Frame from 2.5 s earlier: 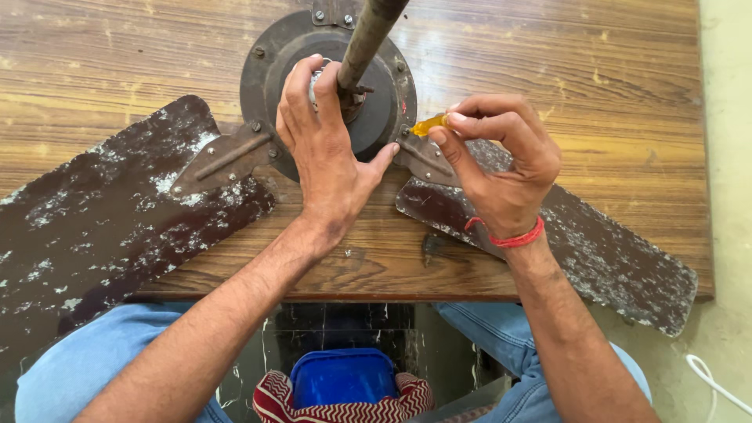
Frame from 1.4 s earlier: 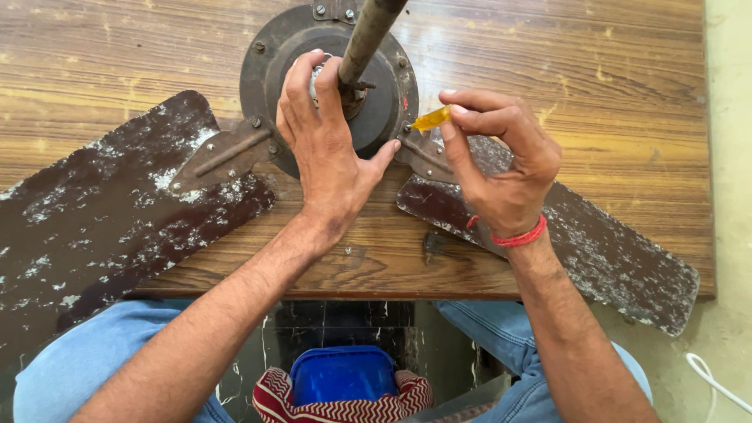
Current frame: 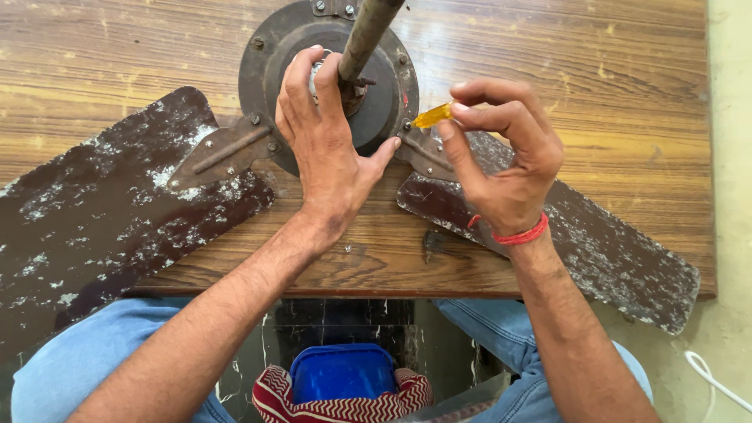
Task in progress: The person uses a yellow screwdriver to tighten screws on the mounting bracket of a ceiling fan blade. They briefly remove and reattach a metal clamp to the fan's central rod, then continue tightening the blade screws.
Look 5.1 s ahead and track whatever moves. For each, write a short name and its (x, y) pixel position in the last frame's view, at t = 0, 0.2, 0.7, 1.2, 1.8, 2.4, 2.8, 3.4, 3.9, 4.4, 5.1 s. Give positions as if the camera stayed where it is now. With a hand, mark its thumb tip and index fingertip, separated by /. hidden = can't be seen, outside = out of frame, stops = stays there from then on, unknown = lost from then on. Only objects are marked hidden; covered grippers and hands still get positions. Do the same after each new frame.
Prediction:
right hand: (445, 123)/(460, 121) (444, 118)/(461, 118) (441, 118)/(458, 116) (440, 117)/(455, 115) (436, 121)/(455, 116) (443, 126)/(452, 114) (441, 119)/(459, 117) (437, 122)/(462, 121) (439, 121)/(465, 124) (438, 121)/(460, 122) (436, 114)/(454, 102)

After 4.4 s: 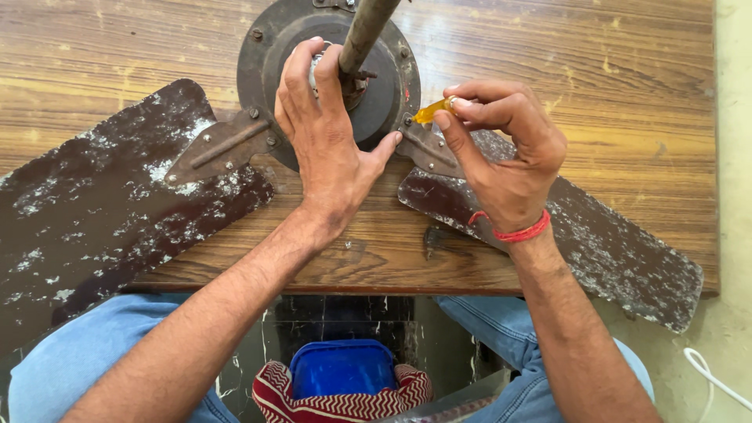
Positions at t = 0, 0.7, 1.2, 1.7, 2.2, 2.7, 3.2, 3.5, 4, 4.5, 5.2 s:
yellow screwdriver: (432, 110) (433, 111) (429, 116) (412, 196) (423, 185) (433, 174) (444, 164) stops
small metal screw: (348, 243) (348, 243) (348, 243) (348, 243) (350, 243) (385, 167) (397, 142) stops
right hand: (442, 115)/(464, 116) (440, 107)/(458, 95) (433, 113)/(454, 107) (414, 195)/(394, 196) (352, 251)/(353, 236) (397, 188)/(388, 172) (407, 151)/(408, 135) (406, 154)/(403, 138) (398, 152)/(401, 137) (394, 150)/(406, 137) (400, 151)/(405, 137)

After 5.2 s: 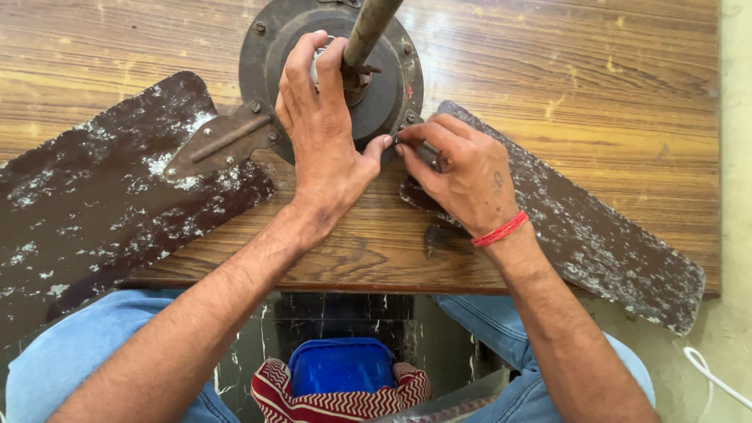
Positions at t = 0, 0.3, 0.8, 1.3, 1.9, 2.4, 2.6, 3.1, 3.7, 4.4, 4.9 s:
yellow screwdriver: (443, 160) (459, 152) (486, 139) (443, 124) (434, 125) (434, 124) (433, 124) (433, 124) (434, 125) (426, 125) (426, 125)
left hand: (387, 130)/(345, 43) (390, 135)/(345, 40) (401, 144)/(345, 39) (401, 144)/(345, 39) (402, 140)/(345, 40) (401, 141)/(344, 38) (401, 140)/(345, 38) (401, 139)/(345, 39) (400, 139)/(345, 39) (391, 132)/(345, 37) (391, 130)/(345, 38)
right hand: (402, 150)/(407, 136) (398, 148)/(414, 137) (490, 98)/(465, 87) (461, 110)/(463, 107) (445, 113)/(450, 108) (445, 113)/(451, 108) (443, 114)/(449, 107) (441, 115)/(448, 105) (429, 129)/(444, 104) (440, 130)/(450, 118) (442, 128)/(450, 117)

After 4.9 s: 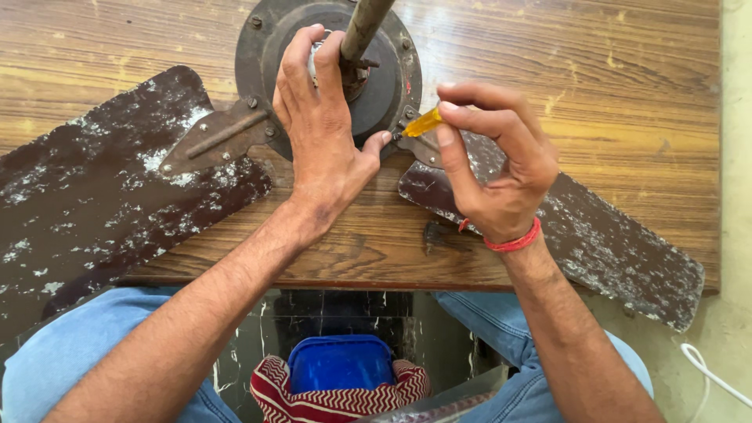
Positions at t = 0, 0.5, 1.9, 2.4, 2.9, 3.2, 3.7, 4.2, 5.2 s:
right hand: (440, 125)/(448, 114) (434, 126)/(443, 115) (424, 131)/(443, 121) (425, 131)/(447, 122) (427, 128)/(449, 123) (435, 129)/(452, 126) stops

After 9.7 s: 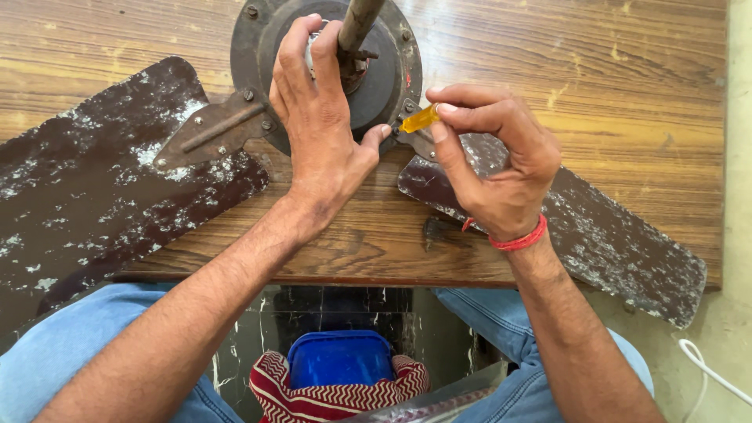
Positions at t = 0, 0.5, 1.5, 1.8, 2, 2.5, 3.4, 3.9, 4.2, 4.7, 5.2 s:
yellow screwdriver: (421, 119) (421, 117) (419, 118) (419, 120) (420, 117) (420, 117) (418, 121) (420, 120) (421, 120) (423, 170) hidden
left hand: (387, 123)/(336, 33) (386, 121)/(336, 33) (387, 120)/(335, 34) (387, 120)/(336, 33) (387, 120)/(336, 32) (387, 119)/(335, 31) (387, 117)/(336, 32) (386, 119)/(336, 31) (387, 116)/(336, 28) (382, 114)/(344, 21) (373, 86)/(363, 12)
right hand: (437, 128)/(453, 124) (435, 129)/(451, 123) (435, 125)/(449, 121) (427, 125)/(449, 121) (434, 125)/(450, 121) (435, 125)/(449, 118) (424, 126)/(435, 104) (424, 122)/(434, 102) (424, 118)/(439, 102) (418, 144)/(419, 113) (345, 222)/(345, 206)

